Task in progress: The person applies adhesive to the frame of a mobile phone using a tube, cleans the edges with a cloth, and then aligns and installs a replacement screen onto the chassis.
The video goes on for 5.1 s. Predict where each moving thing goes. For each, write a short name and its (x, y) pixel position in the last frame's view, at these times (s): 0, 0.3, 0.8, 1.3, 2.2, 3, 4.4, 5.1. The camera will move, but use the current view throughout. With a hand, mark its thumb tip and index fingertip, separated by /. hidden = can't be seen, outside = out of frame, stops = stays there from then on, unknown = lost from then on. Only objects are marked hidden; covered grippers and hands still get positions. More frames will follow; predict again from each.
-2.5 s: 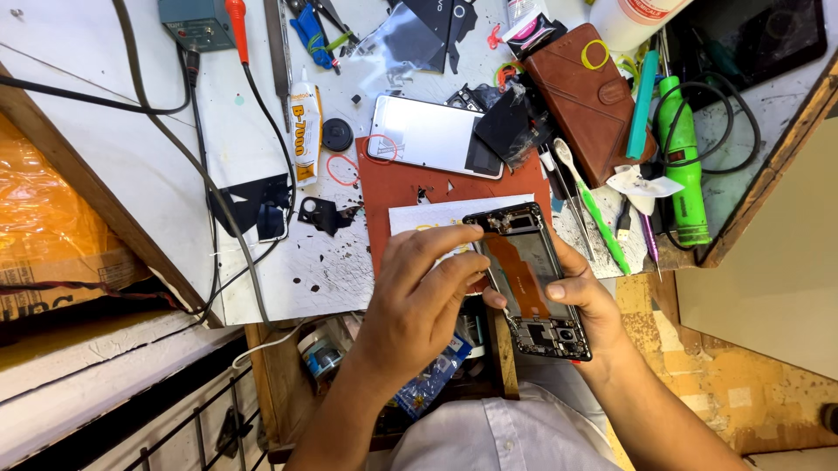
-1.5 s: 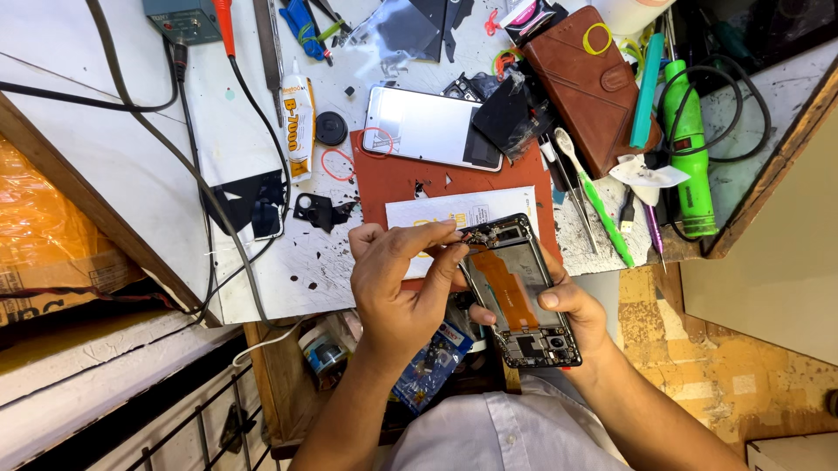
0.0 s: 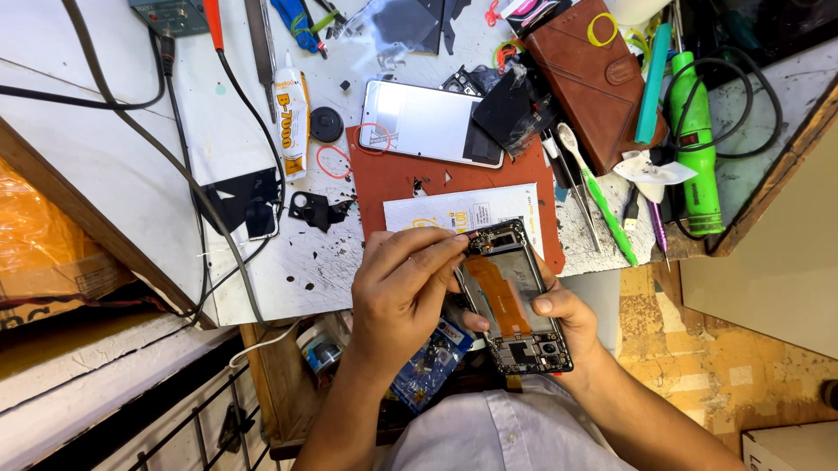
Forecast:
open black phone chassis with orange flex cable: (513, 297) (509, 297) (507, 300) (509, 300) (505, 308) (510, 317) (502, 325) (500, 332)
left hand: (452, 261)/(461, 238) (445, 261)/(460, 235) (438, 262)/(461, 245) (441, 277)/(464, 246) (477, 321)/(461, 253) (463, 280)/(458, 255) (462, 286)/(458, 259) (462, 293)/(454, 271)
right hand: (540, 305)/(485, 244) (535, 303)/(478, 244) (537, 308)/(477, 252) (539, 307)/(481, 254) (537, 317)/(487, 265) (539, 327)/(488, 273) (535, 339)/(485, 294) (532, 346)/(476, 298)

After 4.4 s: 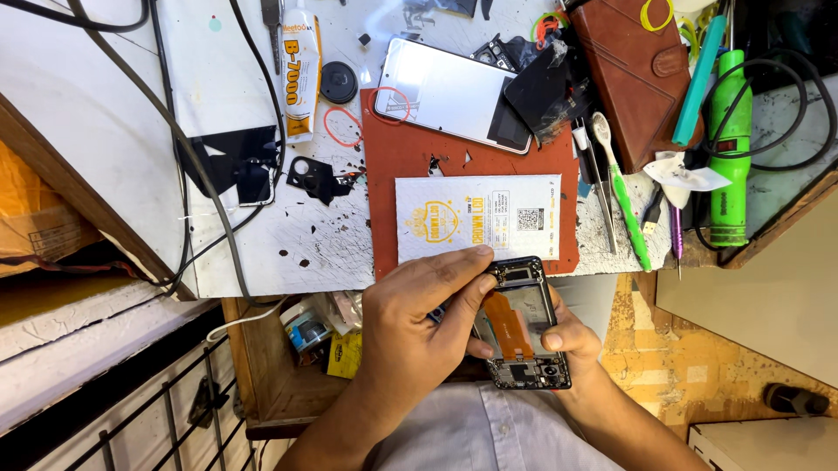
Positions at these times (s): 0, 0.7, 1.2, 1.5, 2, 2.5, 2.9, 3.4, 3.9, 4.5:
open black phone chassis with orange flex cable: (520, 323) (518, 330) (525, 325) (527, 324) (532, 329) (537, 330) (534, 333) (524, 330) (527, 332) (531, 331)
left hand: (488, 280)/(488, 251) (485, 287)/(480, 263) (481, 285)/(494, 256) (473, 288)/(497, 254) (485, 296)/(493, 241) (492, 312)/(507, 278) (489, 316)/(502, 283) (486, 301)/(492, 270) (490, 305)/(502, 255) (493, 308)/(500, 249)
right hand: (549, 339)/(496, 285) (547, 347)/(487, 289) (559, 339)/(505, 275) (560, 340)/(510, 279) (574, 344)/(511, 276) (581, 345)/(516, 279) (577, 351)/(512, 295) (563, 348)/(505, 280) (570, 348)/(506, 281) (576, 346)/(510, 275)

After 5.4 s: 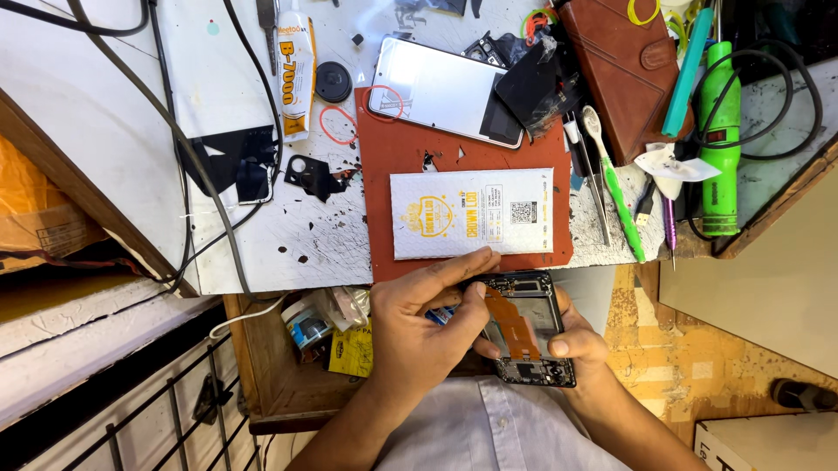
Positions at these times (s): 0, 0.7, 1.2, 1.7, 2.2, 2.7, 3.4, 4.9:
open black phone chassis with orange flex cable: (524, 328) (525, 325) (527, 328) (527, 327) (532, 320) (531, 323) (525, 327) (535, 312)
left hand: (482, 289)/(489, 250) (505, 291)/(505, 261) (502, 293)/(506, 267) (502, 291)/(507, 265) (476, 290)/(475, 220) (482, 291)/(477, 220) (476, 291)/(475, 226) (482, 302)/(477, 274)
right hand: (559, 348)/(501, 279) (559, 342)/(503, 285) (559, 344)/(507, 292) (559, 342)/(503, 289) (578, 328)/(503, 272) (573, 338)/(516, 267) (566, 344)/(509, 274) (582, 321)/(518, 261)

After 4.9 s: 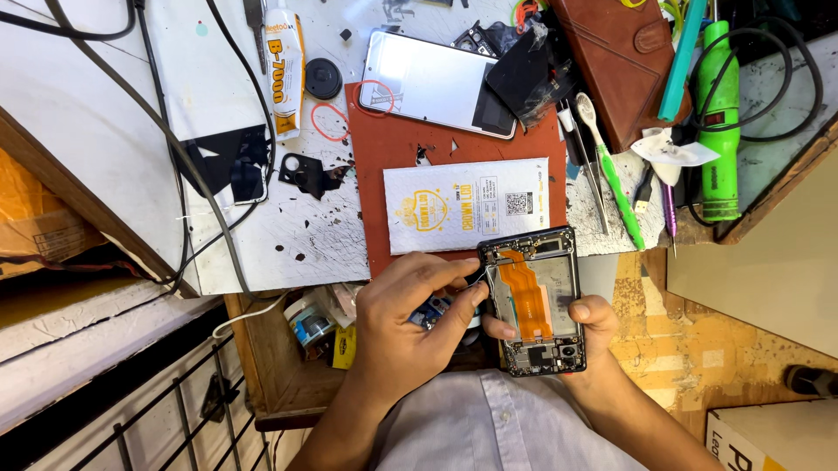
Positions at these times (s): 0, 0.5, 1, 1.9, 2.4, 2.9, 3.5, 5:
open black phone chassis with orange flex cable: (533, 301) (530, 304) (527, 305) (519, 303) stops
left hand: (477, 291)/(471, 263) (469, 276)/(464, 265) (475, 279)/(475, 264) (472, 291)/(460, 236) (472, 286)/(463, 243) (473, 285)/(466, 242) (470, 282)/(467, 244) (471, 289)/(452, 217)
right hand: (580, 308)/(515, 251) (576, 313)/(503, 257) (570, 314)/(501, 260) (559, 315)/(493, 266) (556, 316)/(492, 263) (560, 314)/(497, 266) stops

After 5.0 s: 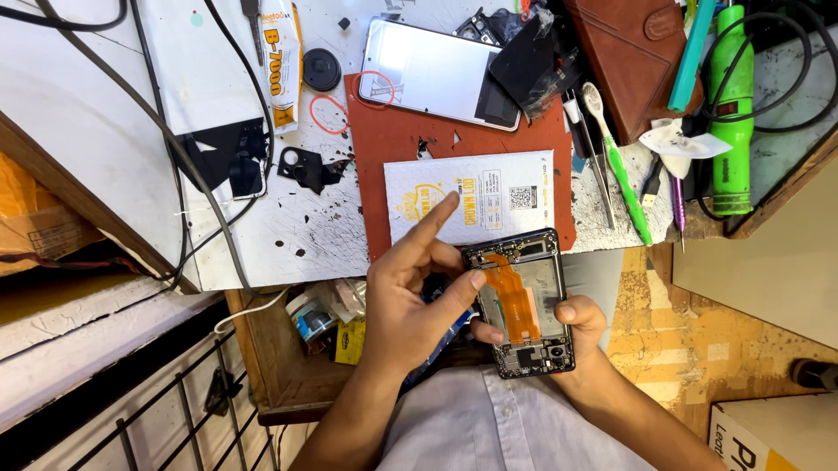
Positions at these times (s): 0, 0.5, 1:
left hand: (474, 286)/(455, 211) (480, 279)/(485, 244) (473, 282)/(477, 244)
right hand: (568, 313)/(506, 257) (563, 312)/(497, 276) (546, 281)/(528, 231)

